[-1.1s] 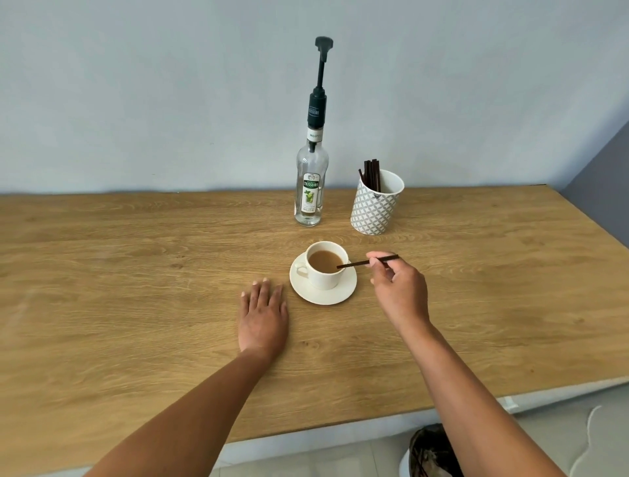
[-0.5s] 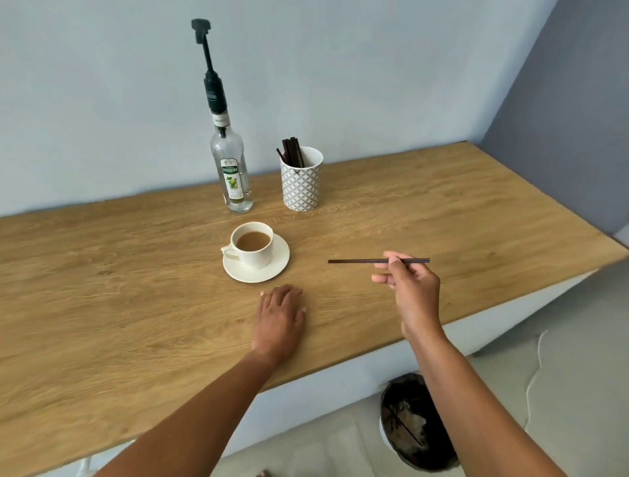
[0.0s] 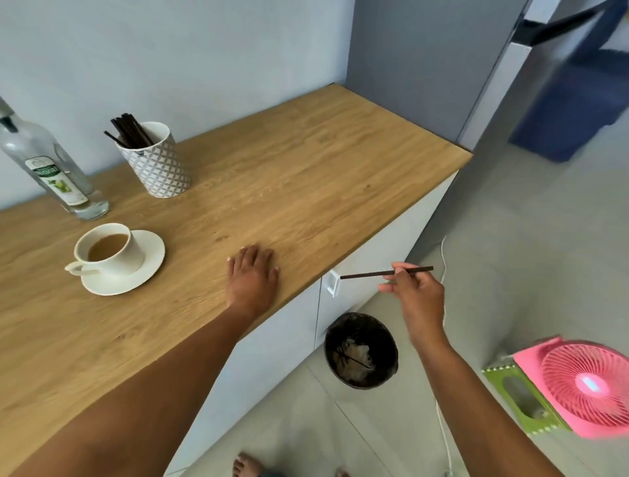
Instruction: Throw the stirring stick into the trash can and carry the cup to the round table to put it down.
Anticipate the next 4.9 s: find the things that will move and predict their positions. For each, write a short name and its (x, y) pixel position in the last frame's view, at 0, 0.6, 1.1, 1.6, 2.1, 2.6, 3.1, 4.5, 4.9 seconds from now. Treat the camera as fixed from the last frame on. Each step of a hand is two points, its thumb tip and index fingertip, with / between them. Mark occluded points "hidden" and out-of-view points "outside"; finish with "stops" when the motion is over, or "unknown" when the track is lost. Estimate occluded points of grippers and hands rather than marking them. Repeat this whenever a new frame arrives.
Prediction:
dark brown stirring stick: (386, 272) (402, 318) (351, 362) (351, 362) hidden hidden hidden hidden hidden
white coffee cup: (110, 251) (110, 251) (110, 251) (110, 251) (110, 251) (119, 250) (118, 252) (72, 286) outside
white saucer: (123, 264) (123, 264) (123, 264) (123, 264) (123, 264) (131, 265) (133, 266) (95, 298) (31, 378)
left hand: (275, 265)/(269, 250) (280, 262)/(274, 245) (280, 263)/(275, 247) (215, 272)/(222, 263) (100, 293)/(90, 289) (100, 284)/(67, 271) (106, 277)/(90, 271) (72, 324)/(46, 326) (7, 419)/outside
right hand: (400, 270)/(392, 267) (412, 318)/(406, 311) (390, 299)/(383, 290) (277, 251)/(268, 246) (169, 250)/(169, 246) (147, 241)/(162, 225) (146, 243)/(153, 239) (98, 270)/(87, 263) (27, 343)/(8, 336)

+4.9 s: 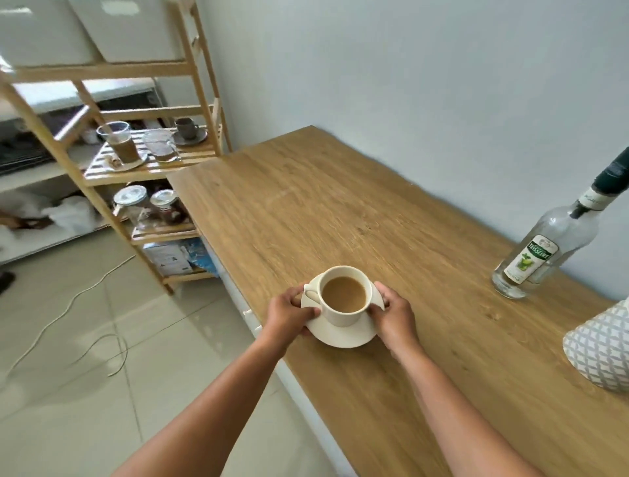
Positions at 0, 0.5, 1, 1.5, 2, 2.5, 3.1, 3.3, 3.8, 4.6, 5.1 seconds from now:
white coffee cup: (344, 296) (183, 317) outside outside outside outside outside outside outside outside outside
white saucer: (342, 314) (189, 336) outside outside outside outside outside outside outside outside outside
left hand: (316, 314)/(311, 289) (152, 349)/(148, 317) outside outside outside outside outside outside outside outside outside
right hand: (366, 303)/(370, 286) (211, 317)/(212, 295) outside outside outside outside outside outside outside outside outside

